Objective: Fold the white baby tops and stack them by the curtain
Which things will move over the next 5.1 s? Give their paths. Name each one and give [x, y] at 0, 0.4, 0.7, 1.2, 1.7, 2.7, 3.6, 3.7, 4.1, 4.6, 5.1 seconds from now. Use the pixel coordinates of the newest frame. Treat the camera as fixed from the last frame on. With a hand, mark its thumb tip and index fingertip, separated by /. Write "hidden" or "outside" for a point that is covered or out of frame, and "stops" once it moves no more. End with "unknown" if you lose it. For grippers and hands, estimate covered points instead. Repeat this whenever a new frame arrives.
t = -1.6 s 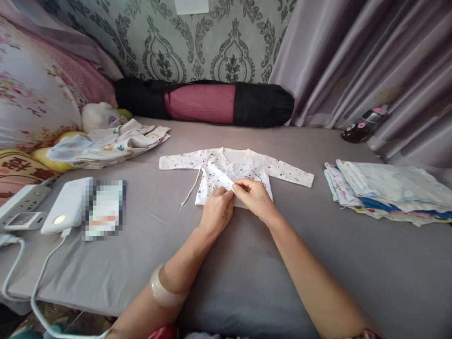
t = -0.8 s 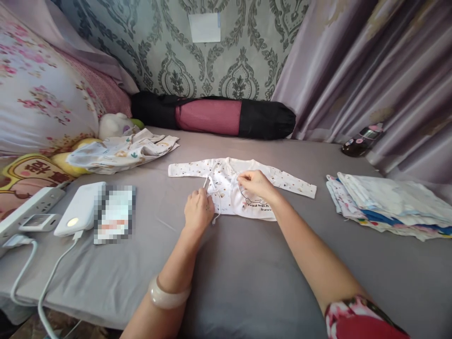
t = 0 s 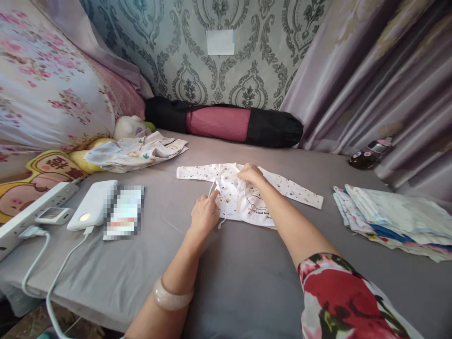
left hand: [212, 204]/[218, 193] [212, 205]/[216, 198] [215, 203]/[216, 198] [212, 206]/[214, 198] [227, 200]/[226, 200] [232, 203]/[231, 205] stops
right hand: [242, 179]/[241, 175] [245, 175]/[242, 171] [226, 176]/[224, 173] [218, 172]/[224, 165] [244, 167]/[240, 165] [256, 187]/[255, 180] [281, 211]/[279, 214] [279, 214]/[280, 223] [272, 200]/[279, 209] [251, 178]/[247, 177] [249, 179]/[247, 176]

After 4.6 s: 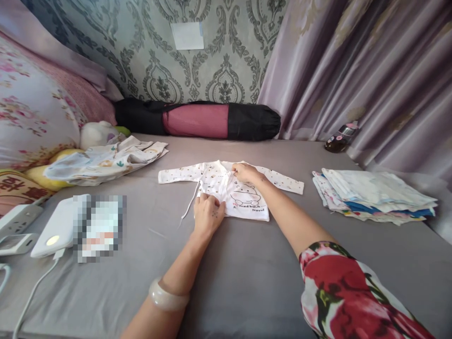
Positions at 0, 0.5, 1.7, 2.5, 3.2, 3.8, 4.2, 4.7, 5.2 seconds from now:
left hand: [221, 203]/[219, 207] [220, 204]/[218, 204] [234, 205]/[230, 195] [228, 203]/[218, 190] [189, 201]/[189, 199] [192, 195]/[189, 201] [221, 173]/[220, 172] [235, 197]/[237, 193] [233, 199]/[238, 195]
right hand: [236, 173]/[232, 173] [233, 174]/[231, 172] [233, 166]/[236, 160] [211, 169]/[212, 162] [240, 191]/[243, 179] [244, 202]/[246, 189] [245, 202]/[245, 190] [265, 192]/[260, 190] [263, 197]/[264, 199]

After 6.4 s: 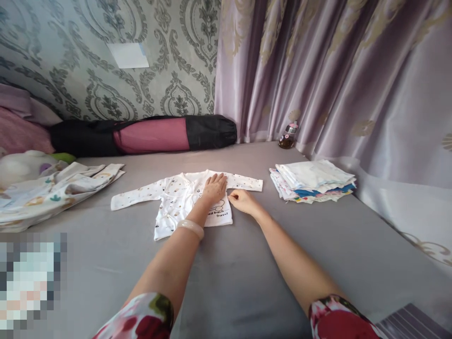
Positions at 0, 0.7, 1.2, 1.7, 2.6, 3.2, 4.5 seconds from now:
left hand: [225, 184]/[227, 177] [223, 182]/[224, 177] [225, 182]/[225, 175] [225, 184]/[221, 174] [196, 187]/[198, 178] [197, 188]/[198, 179] [188, 190]/[194, 189]
right hand: [229, 197]/[230, 203] [254, 183]/[257, 181] [243, 162]/[243, 161] [225, 163]/[226, 162] [209, 168]/[210, 169] [232, 164]/[229, 164] [207, 181]/[214, 172]

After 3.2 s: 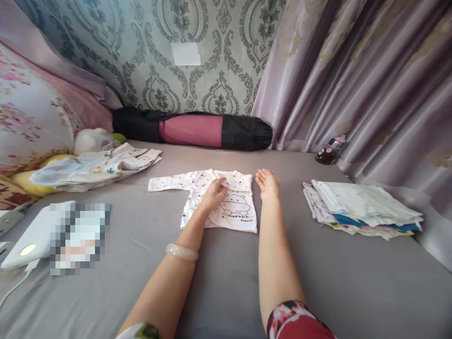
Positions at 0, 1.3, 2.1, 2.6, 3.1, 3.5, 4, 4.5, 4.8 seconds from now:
left hand: [224, 188]/[226, 179] [216, 188]/[220, 188] [216, 188]/[221, 186] [209, 186]/[211, 178] [205, 183]/[208, 177] [203, 181]/[208, 177] [209, 184]/[214, 175] [214, 189]/[219, 179] [217, 190]/[222, 185]
right hand: [265, 171]/[261, 170] [235, 183]/[242, 175] [239, 181]/[247, 175] [213, 185]/[215, 177] [210, 186]/[212, 176] [210, 194]/[212, 177] [213, 191]/[214, 178] [218, 189]/[220, 179] [223, 189]/[225, 179]

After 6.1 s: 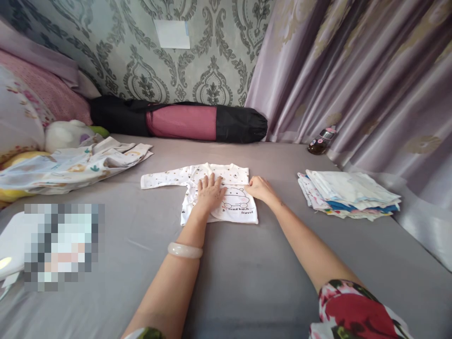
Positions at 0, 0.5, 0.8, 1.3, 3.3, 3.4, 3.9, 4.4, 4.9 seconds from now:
left hand: [225, 188]/[220, 178] [225, 188]/[221, 178] [225, 188]/[221, 178] [224, 188]/[220, 177] [145, 180]/[145, 181] [145, 178]/[147, 179] [149, 168]/[149, 166] [163, 156]/[166, 153] [181, 155]/[185, 153]
right hand: [249, 187]/[249, 188] [254, 188]/[249, 184] [249, 183]/[246, 179] [227, 178]/[229, 170] [157, 178]/[156, 182] [157, 178]/[154, 181] [191, 175]/[190, 173] [181, 184]/[188, 167] [201, 163]/[199, 166]

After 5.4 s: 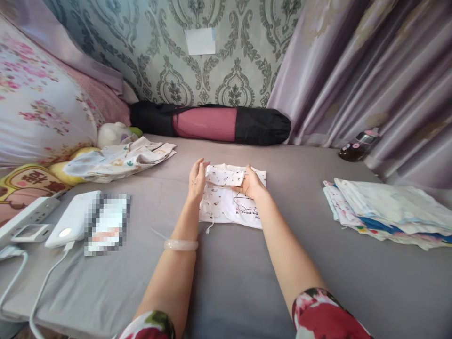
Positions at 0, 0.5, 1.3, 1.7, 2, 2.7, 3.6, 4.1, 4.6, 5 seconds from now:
left hand: [207, 164]/[208, 160] [211, 174]/[214, 163] [211, 175]/[210, 176] [209, 174]/[208, 174] [228, 174]/[230, 171] [228, 178]/[225, 168] [233, 183]/[232, 173] [231, 181]/[224, 170] [231, 181]/[222, 170] [231, 186]/[225, 175]
right hand: [245, 165]/[234, 171] [243, 177]/[240, 172] [250, 178]/[248, 175] [248, 179]/[250, 173] [235, 178]/[232, 172] [238, 178]/[235, 172] [238, 182]/[234, 173] [238, 181]/[241, 170] [238, 181]/[244, 170] [236, 191]/[239, 176]

